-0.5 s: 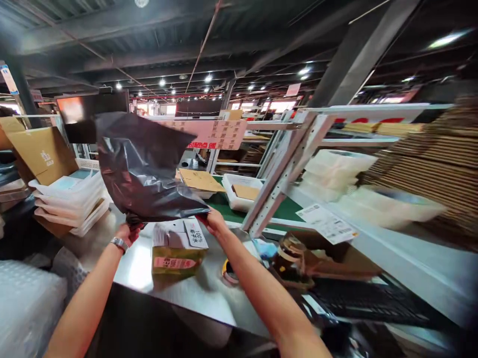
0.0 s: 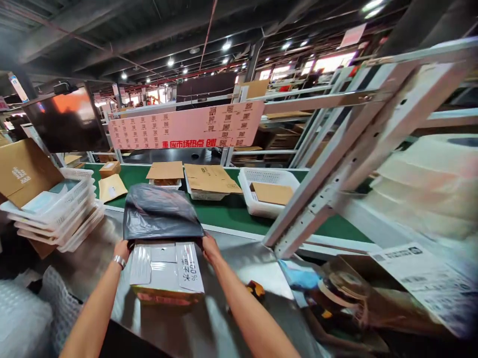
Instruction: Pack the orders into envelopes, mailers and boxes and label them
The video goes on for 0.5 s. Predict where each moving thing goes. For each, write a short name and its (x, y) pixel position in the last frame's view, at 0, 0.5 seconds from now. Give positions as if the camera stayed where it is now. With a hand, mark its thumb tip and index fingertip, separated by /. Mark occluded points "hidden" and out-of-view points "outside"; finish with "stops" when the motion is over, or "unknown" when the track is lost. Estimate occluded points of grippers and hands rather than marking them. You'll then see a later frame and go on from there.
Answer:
black plastic mailer bag: (161, 213) (169, 250)
right hand: (196, 229)/(198, 232) (207, 280)/(208, 275)

